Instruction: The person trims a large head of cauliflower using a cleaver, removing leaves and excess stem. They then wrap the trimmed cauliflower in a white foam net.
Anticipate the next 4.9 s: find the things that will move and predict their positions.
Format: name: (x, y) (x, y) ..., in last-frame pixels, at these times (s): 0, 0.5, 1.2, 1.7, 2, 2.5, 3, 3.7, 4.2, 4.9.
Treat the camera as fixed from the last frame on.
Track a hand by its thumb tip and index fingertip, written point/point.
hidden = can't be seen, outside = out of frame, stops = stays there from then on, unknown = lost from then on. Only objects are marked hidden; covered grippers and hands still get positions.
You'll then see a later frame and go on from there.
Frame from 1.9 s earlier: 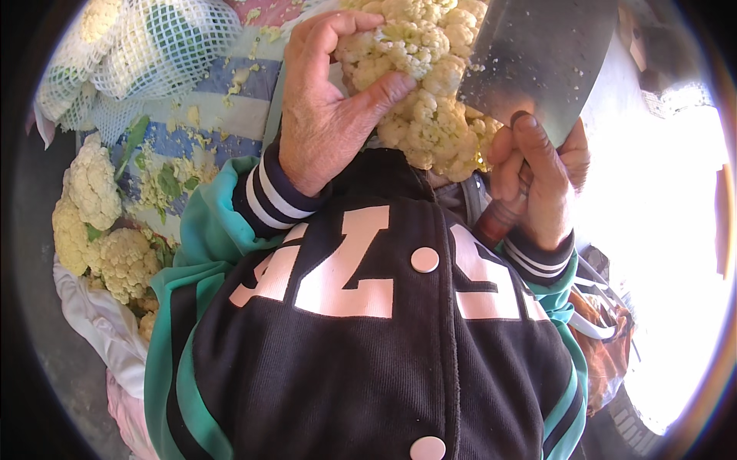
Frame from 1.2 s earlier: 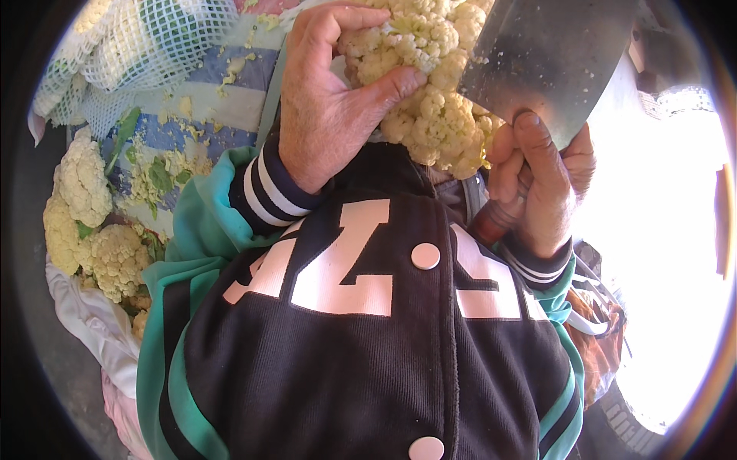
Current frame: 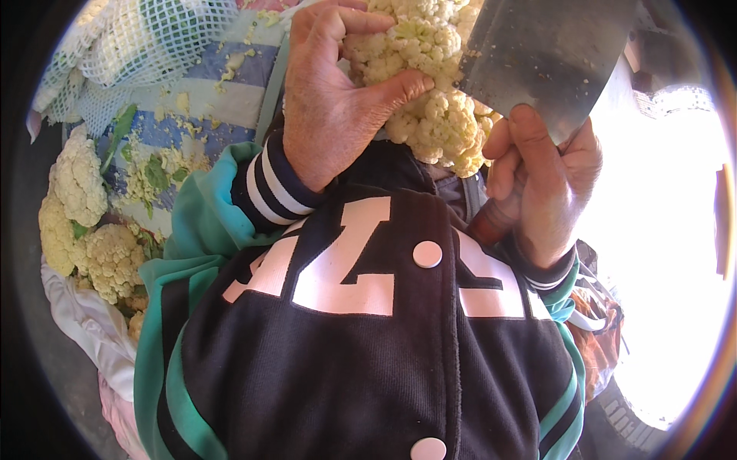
large cauliflower head: (428, 71) (432, 72) (435, 64) (442, 51) (445, 64) (457, 47) (457, 47) (457, 47) (457, 47) (464, 44)
cleaver with wooden handle: (539, 76) (542, 81) (563, 81) (566, 65) (596, 97) (589, 106) (595, 112) (592, 118) (581, 115) (580, 95)
left hand: (410, 80)/(386, 25) (414, 82)/(391, 27) (330, 59)/(320, 18) (368, 61)/(352, 30) (352, 56)/(334, 27) (435, 47)/(441, 18) (487, 37)/(490, 24) (462, 16)/(444, 6) outside (475, 14)/outside
right hand: (522, 104)/(512, 102) (523, 115)/(514, 110) (561, 113)/(551, 108) (558, 107)/(554, 99) (582, 123)/(582, 116) (580, 128)/(576, 125) (588, 131)/(583, 128) (582, 135)/(578, 134) (568, 131)/(562, 126) (569, 109)/(561, 102)

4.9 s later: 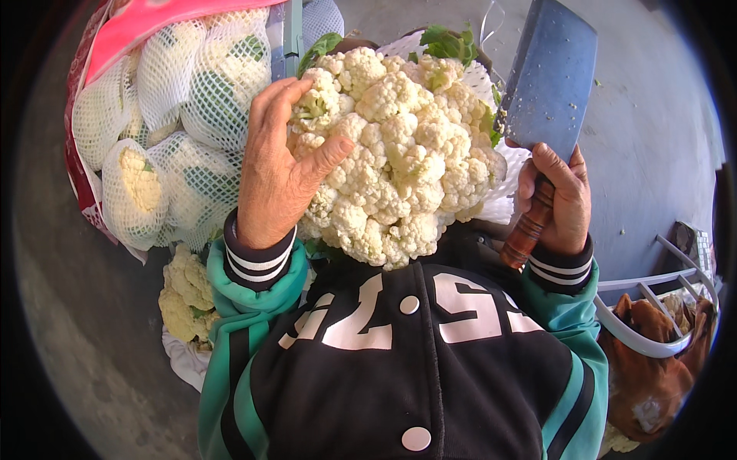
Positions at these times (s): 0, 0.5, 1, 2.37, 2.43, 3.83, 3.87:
large cauliflower head: (391, 152) (394, 160) (389, 153) (375, 181) (368, 181) (422, 179) (424, 181)
cleaver with wooden handle: (546, 108) (541, 97) (532, 76) (545, 161) (549, 160) (562, 118) (564, 120)
white foam net: (497, 172) (497, 172) (497, 172) (475, 95) (469, 94) (390, 89) (387, 92)
left hand: (357, 144)/(309, 83) (360, 161)/(308, 98) (350, 147)/(300, 91) (257, 163)/(293, 139) (237, 171)/(275, 142) (270, 300)/(279, 228) (285, 308)/(298, 228)
right hand: (537, 137)/(531, 131) (537, 130)/(534, 125) (532, 105)/(524, 97) (548, 210)/(532, 175) (553, 209)/(537, 174) (553, 156)/(544, 137) (553, 156)/(545, 136)

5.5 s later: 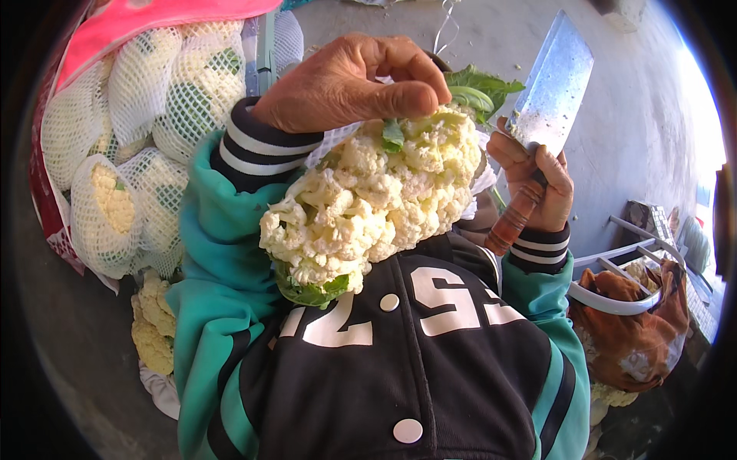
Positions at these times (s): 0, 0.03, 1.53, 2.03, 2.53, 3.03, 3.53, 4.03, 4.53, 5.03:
large cauliflower head: (374, 198) (372, 196) (367, 187) (369, 177) (354, 184) (353, 187) (343, 191) stops
cleaver with wooden handle: (547, 109) (548, 109) (521, 105) (520, 97) (566, 96) (495, 88) (471, 79) (459, 75) (441, 77) (466, 74)
white foam net: (334, 140) (332, 141) (341, 103) (314, 117) (307, 108) (288, 124) (272, 135) stops
left hand: (433, 108)/(442, 101) (433, 117)/(439, 106) (339, 47)/(355, 36) (205, 112)/(206, 101) (359, 247)/(336, 134) (364, 228)/(326, 144) (354, 231)/(334, 150) (355, 229)/(335, 144) (358, 237)/(341, 152) (348, 225)/(335, 148)
right hand: (543, 147)/(522, 108) (546, 147)/(524, 108) (518, 144)/(506, 114) (519, 139)/(508, 106) (564, 149)/(548, 131) (491, 137)/(474, 124) (451, 131)/(452, 125) (442, 129)/(447, 121) (428, 123)/(431, 123) (452, 113)/(450, 124)

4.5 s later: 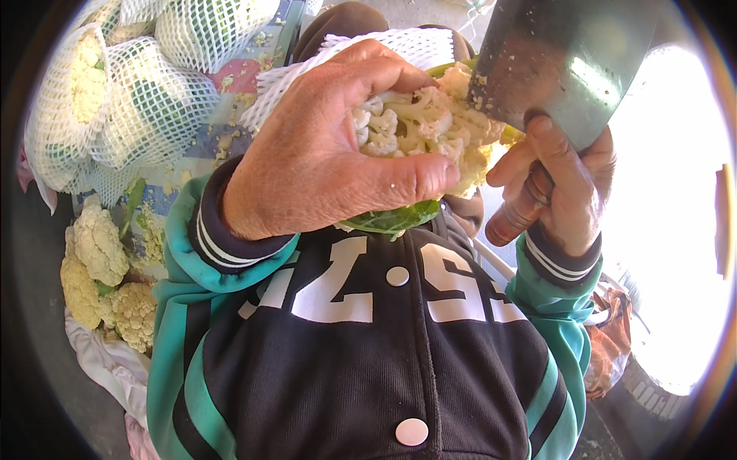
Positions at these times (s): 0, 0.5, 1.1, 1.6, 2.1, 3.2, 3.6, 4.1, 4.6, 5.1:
large cauliflower head: (426, 136) (428, 133) (426, 136) (427, 139) (429, 142) (431, 151) (432, 154) (441, 154) (430, 157) (432, 160)
cleaver with wooden handle: (557, 83) (581, 92) (563, 86) (566, 87) (562, 91) (561, 103) (562, 105) (570, 111) (572, 120) (572, 126)
white foam net: (363, 46) (368, 44) (366, 46) (353, 51) (349, 54) (345, 62) (342, 65) (331, 72) (340, 70) (340, 72)
left hand: (439, 187)/(426, 98) (434, 171)/(418, 92) (433, 186)/(422, 97) (437, 188)/(428, 105) (440, 190)/(426, 107) (445, 202)/(432, 109) (449, 207)/(438, 111) (440, 203)/(423, 113) (442, 204)/(426, 106) (450, 218)/(432, 117)
right hand: (538, 110)/(522, 110) (564, 112)/(543, 118) (542, 111)/(522, 108) (538, 117)/(520, 113) (538, 121)/(517, 117) (536, 131)/(526, 126) (536, 133)/(524, 125) (554, 128)/(537, 124) (545, 144)/(533, 138) (542, 152)/(527, 132)

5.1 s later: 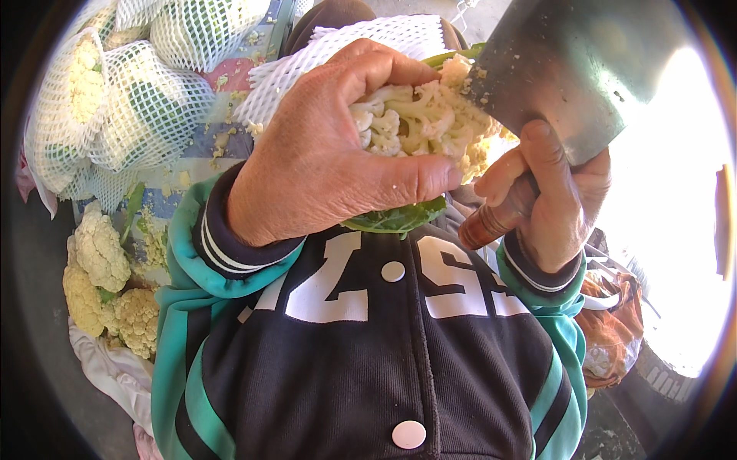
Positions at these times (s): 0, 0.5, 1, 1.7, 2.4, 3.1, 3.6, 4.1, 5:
cleaver with wooden handle: (564, 87) (568, 96) (568, 104) (539, 102) (550, 105) (564, 112) (571, 117) (554, 120) (557, 131)
white foam net: (328, 48) (333, 47) (339, 45) (347, 49) (348, 47) (381, 33) (385, 38) (388, 39) (343, 55)
left hand: (449, 184)/(424, 90) (451, 201)/(437, 93) (437, 192)/(412, 89) (446, 210)/(432, 102) (435, 205)/(419, 100) (425, 164)/(401, 80) (426, 172)/(403, 83) (431, 180)/(405, 88) (438, 199)/(418, 102)
right hand: (537, 114)/(520, 99) (533, 113)/(516, 106) (555, 127)/(543, 109) (535, 110)/(519, 115) (538, 122)/(523, 111) (556, 139)/(538, 128) (563, 143)/(546, 125) (548, 153)/(533, 130) (550, 166)/(534, 147)

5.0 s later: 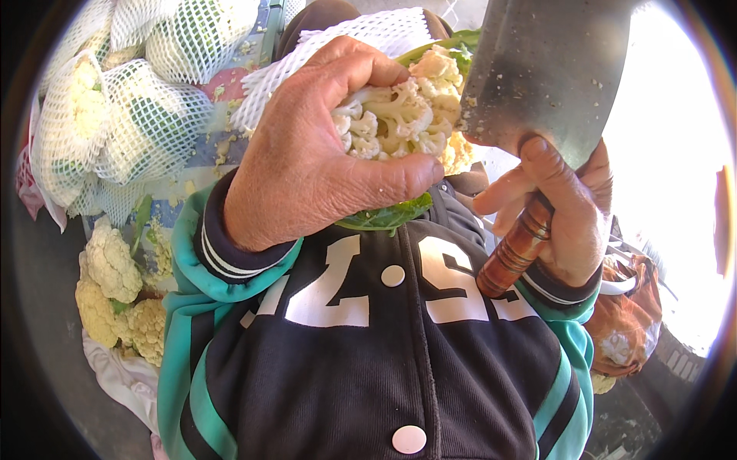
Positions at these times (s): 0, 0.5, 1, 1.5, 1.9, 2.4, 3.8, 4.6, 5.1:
large cauliflower head: (405, 124) (407, 128) (410, 132) (412, 134) (416, 140) (417, 140) (422, 155) (416, 153) (409, 148)
cleaver with wooden handle: (541, 97) (547, 102) (550, 108) (553, 109) (542, 109) (559, 124) (552, 131) (555, 131) (524, 129)
white foam net: (317, 48) (319, 48) (321, 48) (322, 49) (326, 49) (329, 51) (328, 62) (332, 56) (333, 53)
left hand: (425, 179)/(397, 86) (424, 180)/(399, 94) (421, 178)/(403, 92) (425, 180)/(403, 92) (425, 186)/(414, 102) (415, 182)/(401, 102) (416, 195)/(412, 119) (409, 196)/(402, 111) (412, 198)/(394, 101)
right hand: (538, 132)/(521, 117) (529, 145)/(510, 121) (527, 152)/(505, 119) (531, 150)/(511, 114) (527, 147)/(504, 123) (543, 164)/(524, 145) (537, 165)/(515, 139) (534, 164)/(521, 137) (548, 152)/(509, 139)

